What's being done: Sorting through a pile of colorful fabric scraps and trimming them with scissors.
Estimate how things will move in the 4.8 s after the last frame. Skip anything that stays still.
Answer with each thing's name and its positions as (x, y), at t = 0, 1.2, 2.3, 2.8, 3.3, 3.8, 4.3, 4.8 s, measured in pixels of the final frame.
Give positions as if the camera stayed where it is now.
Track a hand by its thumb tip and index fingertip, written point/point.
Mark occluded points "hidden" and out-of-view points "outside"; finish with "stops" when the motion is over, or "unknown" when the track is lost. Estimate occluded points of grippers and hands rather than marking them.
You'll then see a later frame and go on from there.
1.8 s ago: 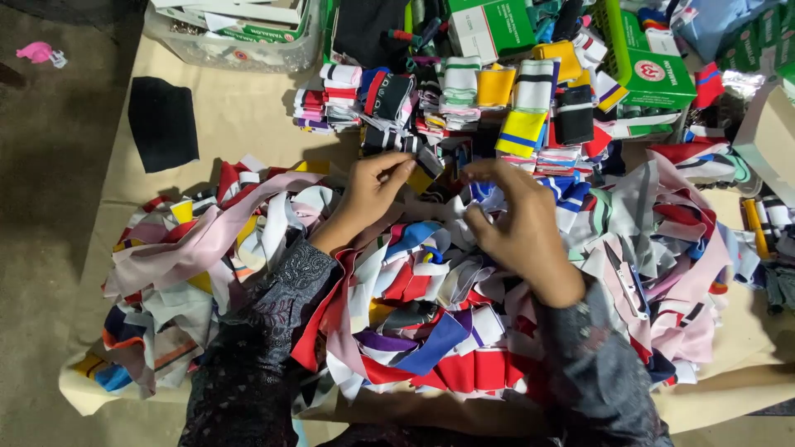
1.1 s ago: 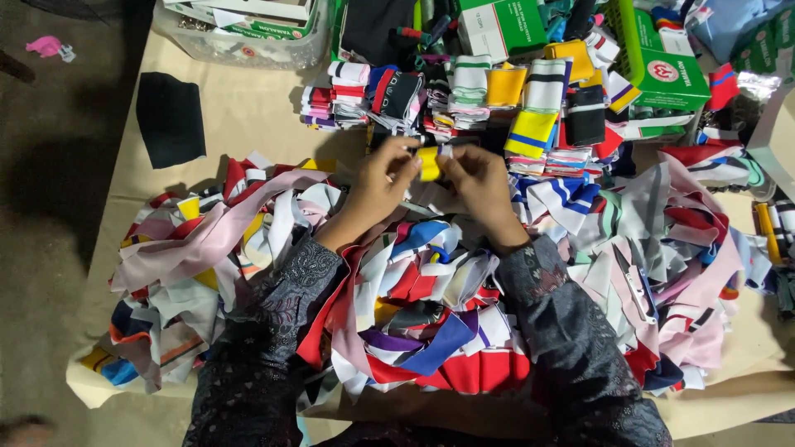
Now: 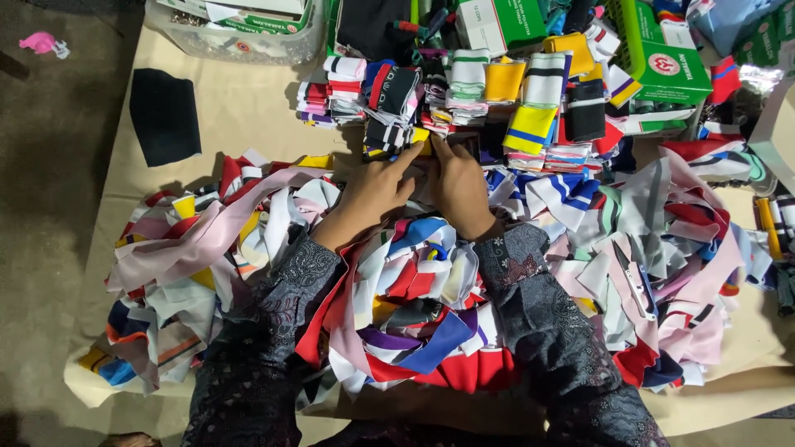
folded mustard-yellow fabric piece: hidden hidden hidden hidden hidden (457, 167) (464, 180) (454, 186)
left hand: (409, 180)/(423, 144) (414, 204)/(434, 198) (424, 215)/(428, 212) (425, 215)/(438, 198) (441, 204)/(430, 201) (436, 183)/(431, 177) (426, 195)/(436, 180) (427, 179)/(423, 161)
right hand: (435, 164)/(431, 139) (437, 191)/(446, 161) (439, 213)/(444, 211) (451, 209)/(454, 206) (446, 192)/(452, 189) (470, 174)/(468, 174) (480, 176)/(470, 177) (433, 178)/(438, 173)

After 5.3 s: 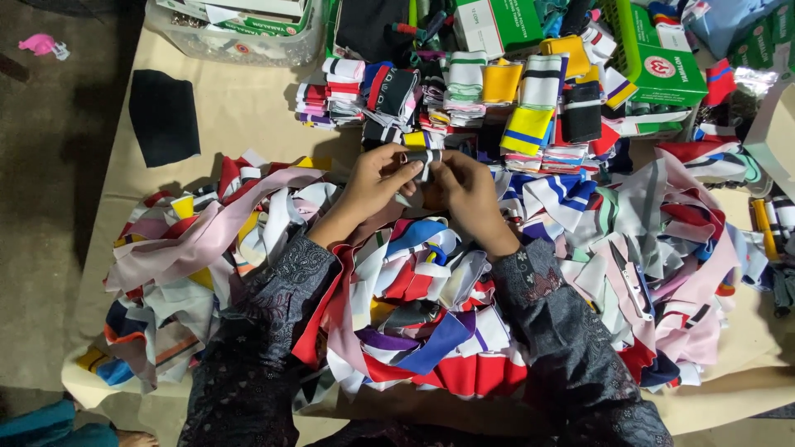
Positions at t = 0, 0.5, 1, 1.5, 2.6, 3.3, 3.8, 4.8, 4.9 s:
folded black fabric bundle with white stripes: (422, 163) (429, 147) (416, 144) (413, 146) (428, 150) stops
left hand: (419, 165)/(419, 162) (411, 160)/(405, 159) (404, 162)/(417, 158) (411, 187)/(406, 193) (413, 211)/(419, 220) (462, 157)/(463, 161) (486, 158)/(462, 168) (489, 173)/(478, 178) (495, 178)/(487, 183)
right hand: (432, 159)/(424, 161) (443, 153)/(444, 142) (428, 151)/(431, 146) (428, 155)/(433, 144) (435, 191)/(444, 177) (453, 175)/(457, 159) (492, 191)/(496, 177) (488, 177)/(488, 176) (488, 177)/(487, 182)

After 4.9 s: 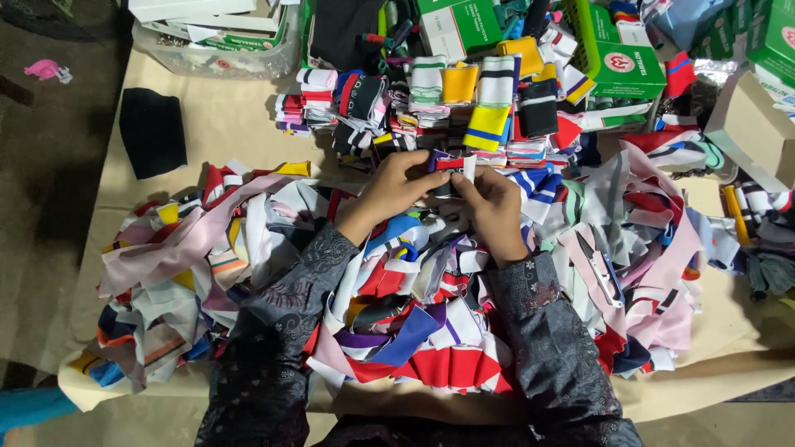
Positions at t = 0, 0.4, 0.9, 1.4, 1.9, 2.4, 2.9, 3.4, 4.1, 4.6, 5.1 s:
folded black, red and white lettered fabric bundle: (452, 169) (455, 171) (328, 129) (270, 124) (264, 120) stops
folded mustard-yellow fabric piece: (409, 197) (409, 197) (409, 197) (409, 197) (409, 197) (409, 197) (425, 182) (442, 166) (443, 162) (442, 164) (437, 169)
left hand: (452, 175)/(446, 179) (453, 178)/(454, 173) (323, 128)/(315, 115) (267, 118)/(261, 114) (373, 159)/(360, 156) (431, 238)/(435, 239) (416, 196)/(409, 198) (414, 200)/(415, 194) (426, 205)/(429, 180) (431, 200)/(431, 175) (428, 199)/(420, 183)
right hand: (444, 173)/(445, 179) (457, 175)/(455, 176) (444, 184)/(443, 183) (443, 191)/(439, 188) (443, 221)/(448, 224) (427, 194)/(423, 169) (443, 194)/(447, 185) (449, 182)/(447, 168) (449, 183)/(452, 174) (447, 188)/(447, 165) (436, 182)/(441, 162)

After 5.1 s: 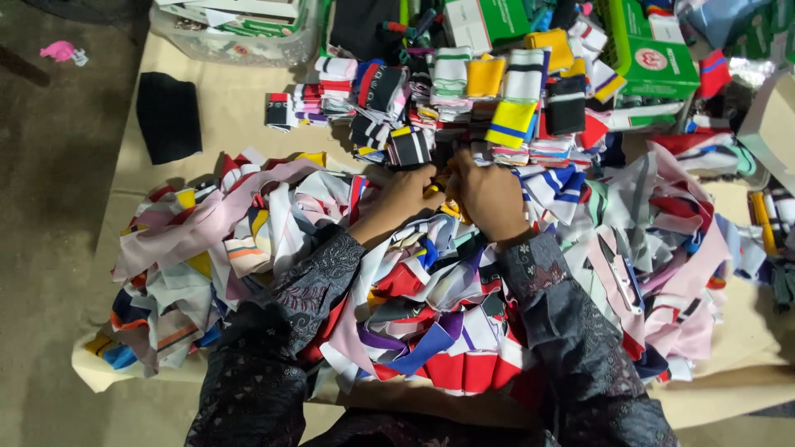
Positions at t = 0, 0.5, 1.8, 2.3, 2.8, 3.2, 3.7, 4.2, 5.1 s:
folded mustard-yellow fabric piece: (453, 165) (471, 170) hidden hidden hidden (472, 152) stops
folded yellow fabric bundle with black stripe: (434, 189) (435, 189) (455, 161) (456, 156) (454, 147) (447, 162) (436, 180) (439, 181) (404, 175)
left hand: (442, 196)/(435, 179) (443, 199)/(438, 179) (450, 156)/(448, 167) (466, 158)/(465, 153) (471, 144)/(461, 133) (465, 162)/(464, 159) (434, 166)/(448, 156) (451, 175)/(442, 164) (404, 172)/(401, 167)
right hand: (453, 179)/(458, 158) (480, 177)/(481, 163) (467, 174)/(474, 158) (470, 178)/(477, 159) (469, 180)/(480, 159) (466, 183)/(480, 168) (461, 188)/(463, 156) (457, 181)/(458, 170) (437, 211)/(440, 210)

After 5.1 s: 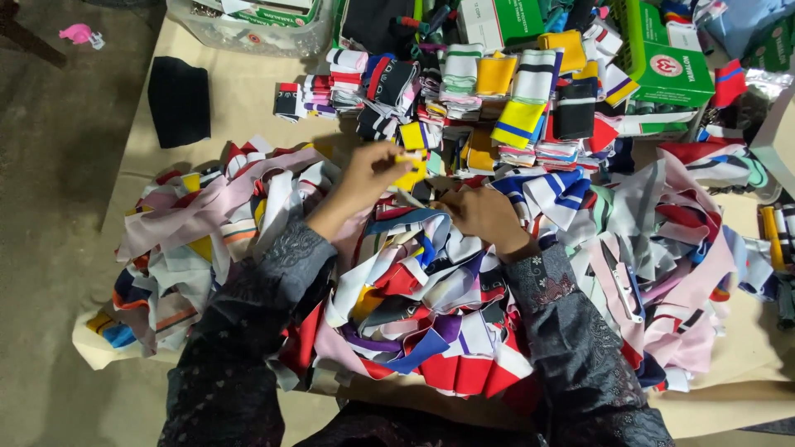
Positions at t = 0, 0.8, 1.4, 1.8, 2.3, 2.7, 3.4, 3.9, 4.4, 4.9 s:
folded black fabric bundle with white stripes: (424, 191) (424, 191) (424, 191) (424, 191) (418, 181) (413, 171) (588, 226) (574, 223) (574, 231) (564, 230)
folded yellow fabric bundle with black stripe: (410, 170) (426, 135) (417, 138) stops
loose white and yellow fabric strips: hidden hidden (459, 224) (493, 237) (599, 282) (608, 291) hidden hidden hidden hidden
left hand: (410, 167)/(407, 161) (431, 149)/(420, 143) (425, 225)/(431, 219) (428, 239)/(426, 221) (425, 198)/(430, 198) (429, 194)/(429, 182) (572, 225)/(588, 206) (563, 238)/(564, 219) (566, 241)/(571, 225) (565, 234)/(574, 208)
right hand: (441, 209)/(445, 208) (446, 208)/(446, 203) (459, 220)/(457, 212) (532, 232)/(537, 232) (630, 290)/(627, 263) (669, 285)/(676, 267) (568, 233)/(580, 217) (578, 238)/(581, 228) (564, 247)/(578, 226) (558, 247)/(566, 248)

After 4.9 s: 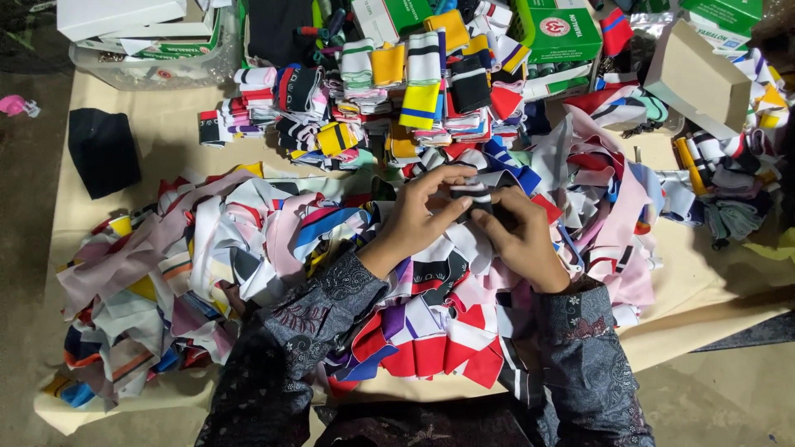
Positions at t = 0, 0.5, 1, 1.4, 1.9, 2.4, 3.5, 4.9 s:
folded black fabric bundle with white stripes: (471, 195) (475, 197) (488, 201) (479, 192) (477, 198) (475, 196) (484, 205) (488, 201)
left hand: (472, 198)/(476, 173) (471, 196)/(479, 185) (477, 204)/(478, 189) (474, 195)/(472, 185) (475, 196)/(481, 186) (476, 194)/(481, 181) (475, 207)/(478, 193) (480, 203)/(478, 203)
right hand: (475, 213)/(481, 212) (476, 211)/(480, 212) (479, 209)/(483, 208) (479, 208)/(481, 196) (494, 199)/(489, 196) (482, 207)/(484, 194) (499, 196)/(491, 181) (534, 182)/(521, 180)

